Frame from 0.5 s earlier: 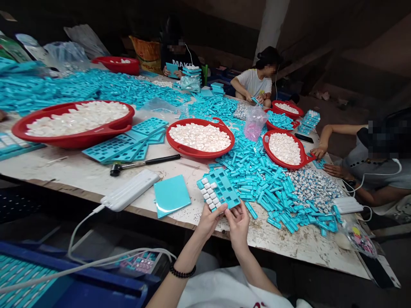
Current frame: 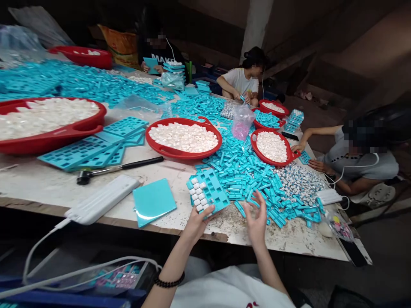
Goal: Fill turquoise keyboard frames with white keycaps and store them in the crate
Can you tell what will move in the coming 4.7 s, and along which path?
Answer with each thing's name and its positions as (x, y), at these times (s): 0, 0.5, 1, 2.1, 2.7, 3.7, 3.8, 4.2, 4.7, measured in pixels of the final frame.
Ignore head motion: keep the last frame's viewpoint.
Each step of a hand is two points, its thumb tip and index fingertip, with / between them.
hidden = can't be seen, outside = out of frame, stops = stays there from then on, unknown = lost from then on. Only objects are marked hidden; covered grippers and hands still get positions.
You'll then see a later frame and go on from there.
turquoise keyboard frame with white keys: (208, 192) (210, 195) (212, 196) (219, 198) (221, 200) (222, 201) (221, 203) (222, 202) (220, 199)
small key switch: hidden (272, 190) hidden hidden (224, 209) (222, 209) hidden hidden hidden
left hand: (215, 204)/(210, 193) (215, 204)/(209, 193) (214, 205)/(209, 192) (214, 202)/(214, 191) (217, 204)/(218, 198) (226, 210)/(222, 199) (226, 210)/(222, 199) (226, 211)/(220, 200) (226, 209)/(220, 197)
right hand: (246, 204)/(255, 191) (268, 188)/(266, 185) (219, 155)/(213, 147) (237, 196)/(234, 199) (228, 210)/(223, 209) (225, 211)/(220, 212) (225, 211)/(219, 212) (231, 209)/(222, 209) (226, 206)/(234, 187)

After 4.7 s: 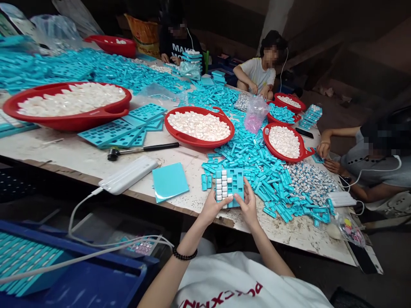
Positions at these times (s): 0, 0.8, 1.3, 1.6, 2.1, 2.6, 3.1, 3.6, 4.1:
left hand: (234, 196)/(228, 185) (229, 197)/(227, 188) (226, 192)/(213, 177) (228, 194)/(219, 177) (230, 196)/(224, 178) (232, 198)/(226, 179) (233, 198)/(225, 180) (226, 196)/(215, 180) (227, 195)/(211, 179)
right hand: (235, 194)/(243, 177) (232, 194)/(242, 178) (230, 195)/(242, 178) (232, 195)/(242, 181) (231, 199)/(240, 182) (232, 198)/(241, 182) (234, 198)/(238, 186) (300, 185)/(298, 184) (303, 185)/(303, 185)

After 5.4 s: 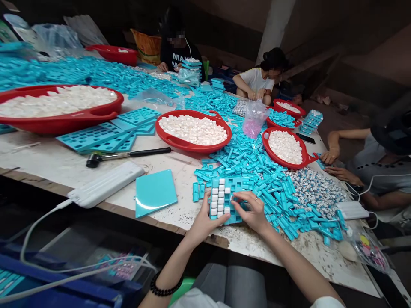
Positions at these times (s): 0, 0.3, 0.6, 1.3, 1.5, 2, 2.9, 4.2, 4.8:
turquoise keyboard frame with white keys: (225, 200) (226, 205) (228, 205) (222, 217) (223, 219) (221, 233) (222, 213) stops
left hand: (229, 211)/(216, 188) (223, 205)/(220, 192) (223, 204)/(220, 193) (218, 215)/(214, 206) (219, 217)/(211, 206) (213, 236)/(201, 220) (201, 140)/(201, 135) (199, 141)/(199, 141) (198, 135)/(199, 136)
right hand: (235, 202)/(232, 197) (232, 203)/(229, 201) (230, 204)/(227, 202) (222, 213)/(221, 210) (224, 212)/(222, 210) (219, 227)/(217, 225) (222, 207)/(220, 206) stops

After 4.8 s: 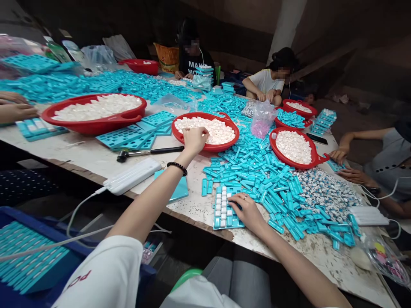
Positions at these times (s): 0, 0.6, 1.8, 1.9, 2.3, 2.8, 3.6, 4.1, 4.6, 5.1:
turquoise keyboard frame with white keys: (229, 208) (229, 208) (231, 209) (230, 209) (232, 209) (230, 208) (237, 209) stops
white keycap: hidden (229, 152) (229, 196) (230, 198) (229, 197) (228, 198) hidden hidden hidden hidden
small key switch: hidden hidden hidden hidden hidden hidden (306, 186) (279, 182) (239, 203) (239, 201)
left hand: (207, 135)/(209, 136) (229, 150)/(227, 145) (224, 210)/(231, 198) (224, 211)/(232, 198) (228, 216)/(234, 201) (235, 225)/(235, 200) (223, 209)/(242, 206) (225, 203)/(235, 197) stops
right hand: (230, 203)/(227, 202) (238, 199)/(237, 186) (231, 202)/(229, 199) (231, 202)/(229, 199) (232, 206)/(226, 203) (235, 210)/(225, 201) (306, 187)/(305, 184) (279, 182)/(278, 183) (239, 204)/(238, 204) (240, 202)/(236, 198)

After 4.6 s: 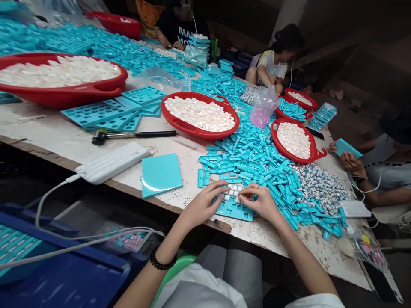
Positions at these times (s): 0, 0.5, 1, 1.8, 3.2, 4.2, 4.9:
left hand: (224, 195)/(232, 190) (224, 195)/(232, 191) (232, 197)/(237, 196) (235, 199)/(237, 200) (232, 197)/(235, 199) (206, 123)/(208, 118) (236, 160)/(232, 154)
right hand: (238, 197)/(236, 197) (240, 196)/(235, 191) (236, 197)/(236, 199) (245, 194)/(242, 196) (245, 195)/(243, 198) (250, 190)/(246, 175) (243, 195)/(239, 188)

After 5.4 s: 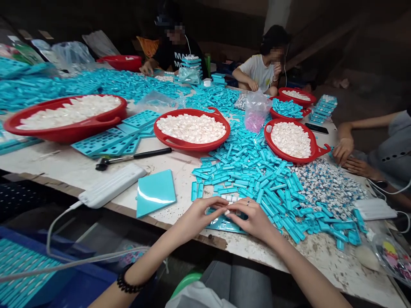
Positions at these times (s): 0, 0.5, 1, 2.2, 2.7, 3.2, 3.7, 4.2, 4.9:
left hand: (227, 208)/(230, 207) (220, 226)/(229, 207) (231, 237)/(231, 209) (232, 229)/(230, 208) (230, 230)/(233, 212) (230, 232)/(231, 208) (231, 232)/(235, 213) (219, 205)/(228, 195) (219, 211)/(227, 195)
right hand: (228, 215)/(224, 211) (227, 212)/(227, 209) (230, 215)/(226, 209) (233, 220)/(227, 216) (230, 226)/(224, 220) (241, 225)/(226, 211) (237, 225)/(224, 215) (227, 213)/(230, 210) (221, 217)/(230, 212)

